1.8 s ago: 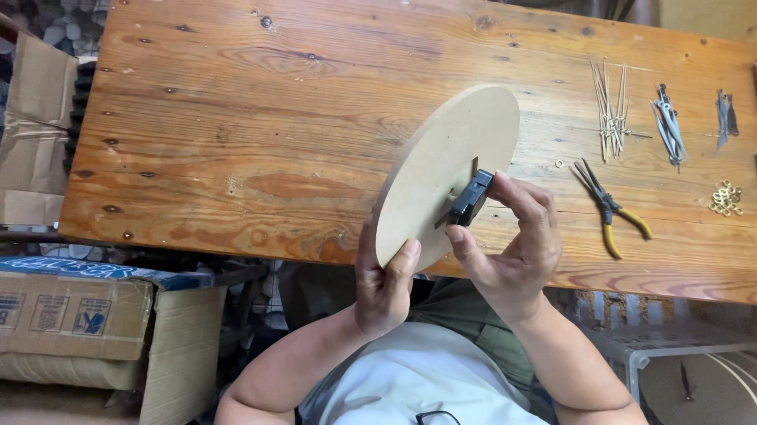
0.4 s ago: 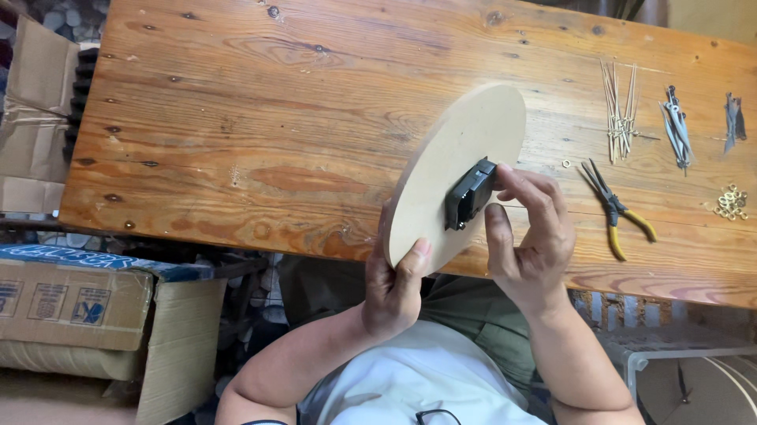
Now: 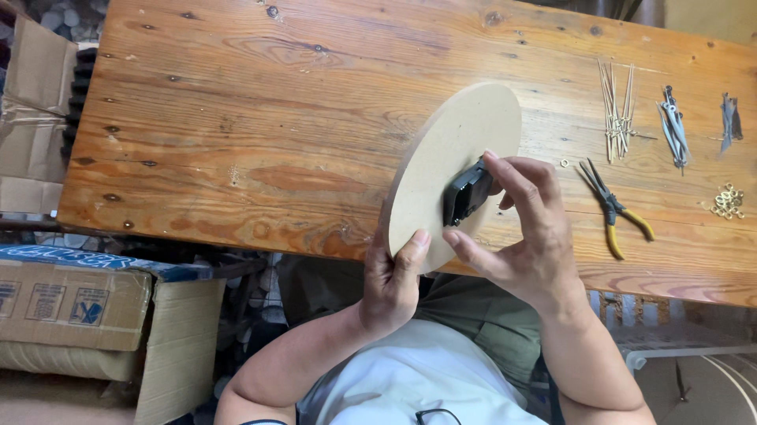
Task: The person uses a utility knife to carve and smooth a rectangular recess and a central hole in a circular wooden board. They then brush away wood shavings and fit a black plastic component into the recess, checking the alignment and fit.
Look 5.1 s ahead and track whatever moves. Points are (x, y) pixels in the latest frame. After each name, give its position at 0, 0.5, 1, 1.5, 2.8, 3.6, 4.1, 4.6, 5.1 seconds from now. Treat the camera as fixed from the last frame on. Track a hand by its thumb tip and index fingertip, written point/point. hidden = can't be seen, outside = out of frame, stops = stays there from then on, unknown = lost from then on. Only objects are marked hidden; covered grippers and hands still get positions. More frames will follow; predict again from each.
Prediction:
black plastic clock movement: (467, 194) (463, 195) (488, 195) (478, 199) (473, 199) (466, 190) (456, 192) (450, 194) (452, 206)
left hand: (421, 246)/(406, 202) (417, 247)/(396, 200) (412, 244)/(400, 206) (412, 249)/(397, 208) (423, 266)/(426, 220) (418, 251)/(420, 212) (438, 231)/(432, 184) (430, 216)/(419, 177) (432, 232)/(423, 189)
right hand: (452, 233)/(491, 164) (466, 220)/(475, 173) (481, 225)/(513, 169) (454, 236)/(507, 192) (450, 238)/(495, 191) (445, 230)/(490, 182) (438, 227)/(484, 184) (444, 230)/(476, 186) (478, 195)/(531, 127)

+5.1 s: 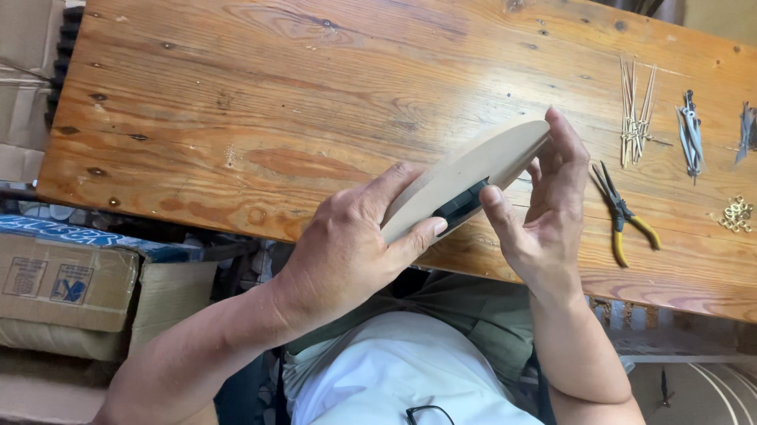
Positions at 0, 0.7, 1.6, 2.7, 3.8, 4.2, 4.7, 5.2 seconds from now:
round wooden board: (464, 179) (471, 189) (451, 161) (429, 144) (487, 66) (495, 66) (486, 75) (493, 87)
black plastic clock movement: (462, 205) (463, 214) (451, 184) (438, 154) (495, 73) (501, 79) (485, 104) (481, 110)
left hand: (440, 232)/(434, 186) (445, 224)/(438, 215) (433, 182)/(427, 168) (420, 142)/(413, 117) (469, 91)/(456, 51) (468, 62)/(488, 56) (468, 72)/(469, 61) (465, 96)/(469, 78)
right hand: (491, 195)/(554, 125) (486, 205)/(559, 140) (484, 165)/(534, 106) (463, 176)/(486, 111) (486, 112)/(517, 51) (498, 121)/(521, 59) (485, 144)/(506, 78) (477, 142)/(501, 90)

